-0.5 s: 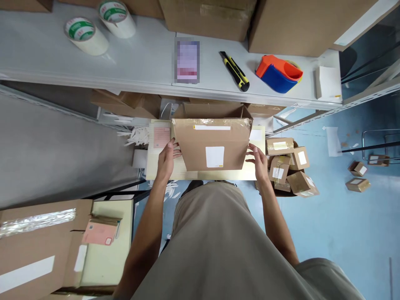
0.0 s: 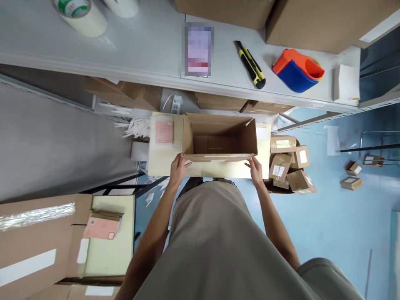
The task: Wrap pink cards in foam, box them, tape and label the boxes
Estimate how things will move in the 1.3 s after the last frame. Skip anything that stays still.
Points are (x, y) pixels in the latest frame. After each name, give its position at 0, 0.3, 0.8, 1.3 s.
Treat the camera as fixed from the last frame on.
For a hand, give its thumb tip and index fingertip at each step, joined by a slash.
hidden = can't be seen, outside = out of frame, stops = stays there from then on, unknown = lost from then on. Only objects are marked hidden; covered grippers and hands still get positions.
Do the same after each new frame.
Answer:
left hand: (184, 153)/(188, 153) (180, 155)/(179, 150) (158, 144)/(157, 137) (158, 139)/(159, 139)
right hand: (250, 157)/(245, 158) (232, 164)/(232, 165) (167, 144)/(170, 142) (166, 137)/(166, 135)

